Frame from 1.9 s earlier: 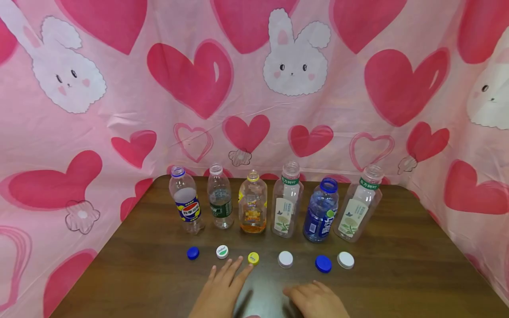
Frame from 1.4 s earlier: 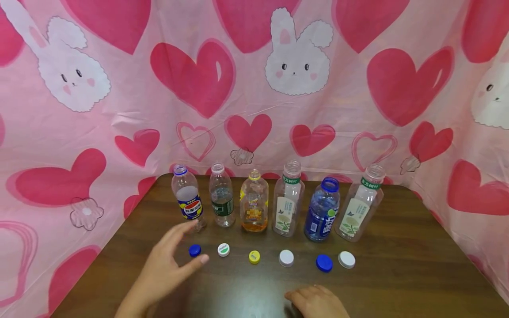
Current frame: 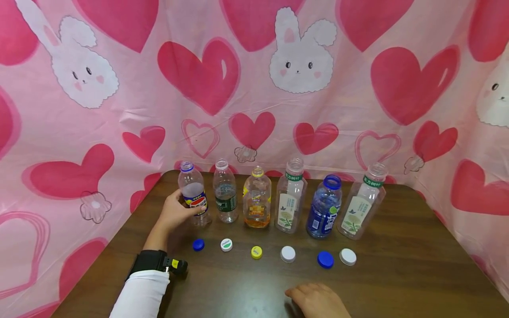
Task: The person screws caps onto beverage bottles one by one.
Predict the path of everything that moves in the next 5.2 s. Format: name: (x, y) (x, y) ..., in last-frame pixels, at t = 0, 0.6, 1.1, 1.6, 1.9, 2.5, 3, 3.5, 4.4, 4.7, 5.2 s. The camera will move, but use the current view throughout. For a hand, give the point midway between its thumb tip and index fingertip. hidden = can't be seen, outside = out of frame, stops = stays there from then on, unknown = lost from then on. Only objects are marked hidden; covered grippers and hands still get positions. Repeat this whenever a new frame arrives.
clear Pepsi bottle with blue and yellow label: (194, 196) (190, 201) (217, 231) (253, 275) (263, 290) (268, 296) (268, 292) (265, 294) (256, 288) (258, 285) (264, 276)
small blue bottle cap: (198, 245) (198, 245) (198, 245) (198, 245) (198, 245) (198, 245) (198, 245) (211, 248) (236, 256) (279, 234) (288, 217)
left hand: (193, 198) (191, 205) (219, 237) (255, 285) (264, 304) (268, 308) (267, 303) (265, 306) (259, 300) (261, 299) (266, 294)
right hand: (284, 317) outside (283, 317) (284, 314) (286, 313) (237, 256) (187, 248) (188, 252) (226, 260) (270, 242) (286, 224)

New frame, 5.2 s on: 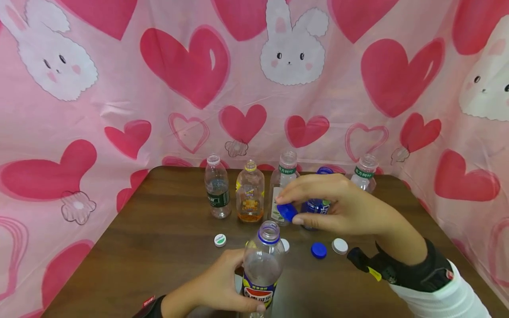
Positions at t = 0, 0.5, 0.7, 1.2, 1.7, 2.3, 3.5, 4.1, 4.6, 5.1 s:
clear Pepsi bottle with blue and yellow label: (262, 271) (266, 264) (267, 265) (270, 267) (271, 268) (274, 271) stops
small blue bottle cap: (287, 212) (283, 216) (284, 218) (288, 222) (289, 222) (293, 225) stops
left hand: (264, 289) (268, 279) (270, 280) (271, 280) (273, 280) (276, 285) stops
right hand: (285, 219) (281, 225) (281, 226) (283, 229) (279, 226) (282, 222) (291, 236) (279, 230) (289, 236) (281, 231)

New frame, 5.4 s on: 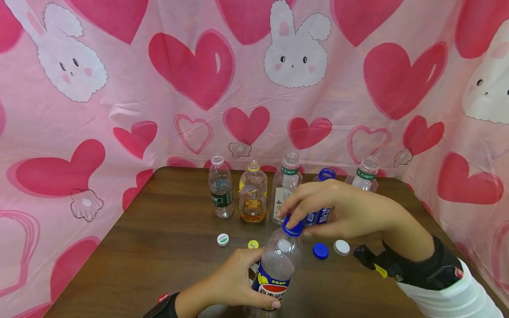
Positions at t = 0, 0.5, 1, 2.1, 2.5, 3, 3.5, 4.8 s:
clear Pepsi bottle with blue and yellow label: (276, 270) (276, 272) (277, 273) (278, 275) (277, 273) (275, 269) (274, 271) (236, 237)
small blue bottle cap: (293, 225) (294, 227) (295, 230) (297, 232) (293, 228) (291, 224) (291, 227) (228, 187)
left hand: (277, 284) (277, 287) (278, 287) (279, 291) (279, 288) (277, 285) (276, 285) (239, 243)
right hand: (294, 235) (285, 235) (294, 241) (298, 241) (290, 236) (285, 230) (285, 234) (277, 303)

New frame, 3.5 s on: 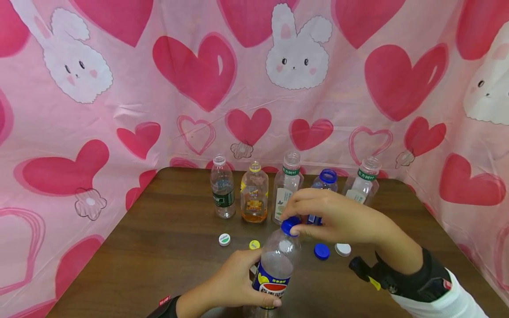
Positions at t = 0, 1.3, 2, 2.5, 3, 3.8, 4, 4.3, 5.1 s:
clear Pepsi bottle with blue and yellow label: (274, 269) (237, 236) (177, 183) (182, 183) stops
small blue bottle cap: (291, 225) (229, 187) (163, 151) (170, 153) (177, 152) stops
left hand: (277, 284) (241, 242) (177, 184) (179, 183) (183, 187) (191, 180) (211, 177) (218, 177) (217, 183)
right hand: (285, 233) (278, 302) (283, 307) stops

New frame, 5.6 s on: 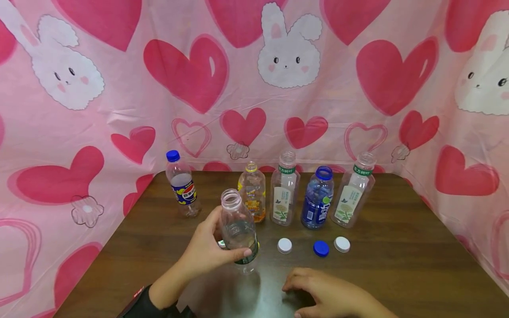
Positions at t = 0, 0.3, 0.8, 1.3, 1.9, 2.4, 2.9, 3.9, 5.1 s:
clear water bottle with dark green label: (239, 232) (257, 266) (267, 275) (274, 280) (275, 278) (273, 277) (268, 272) (273, 274) (275, 272)
white bottle cap with green logo: (222, 243) (222, 243) (222, 243) (222, 243) (222, 242) (223, 239) (269, 214) (281, 237) (286, 229)
left hand: (241, 230) (262, 263) (272, 277) (279, 281) (278, 281) (277, 281) (272, 275) (277, 274) (281, 269)
right hand: (285, 307) (286, 307) (267, 261) (214, 241) (217, 246) (217, 244) (264, 220) (282, 244) (282, 234)

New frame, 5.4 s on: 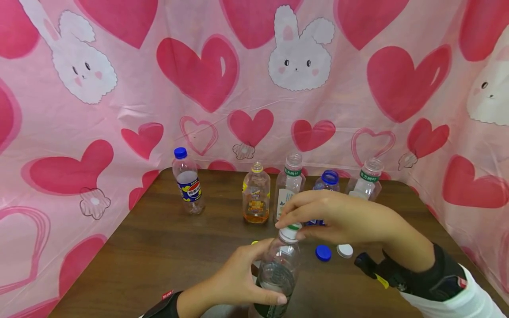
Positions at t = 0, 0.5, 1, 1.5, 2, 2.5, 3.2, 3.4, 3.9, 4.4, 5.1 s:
clear water bottle with dark green label: (277, 274) (273, 271) (275, 275) (274, 272) (273, 274) (271, 272) (263, 265) (261, 263) (228, 201) (225, 187) (224, 182)
white bottle cap with green logo: (290, 231) (286, 224) (290, 232) (286, 229) (285, 231) (281, 229) (269, 221) (267, 219) (224, 165) (222, 156) (220, 153)
left hand: (282, 271) (281, 265) (280, 270) (281, 267) (281, 265) (277, 264) (268, 254) (266, 251) (227, 193) (222, 179) (221, 176)
right hand: (286, 238) (277, 229) (286, 238) (280, 235) (279, 238) (290, 235) (280, 314) (280, 316) (279, 316) (277, 317) outside

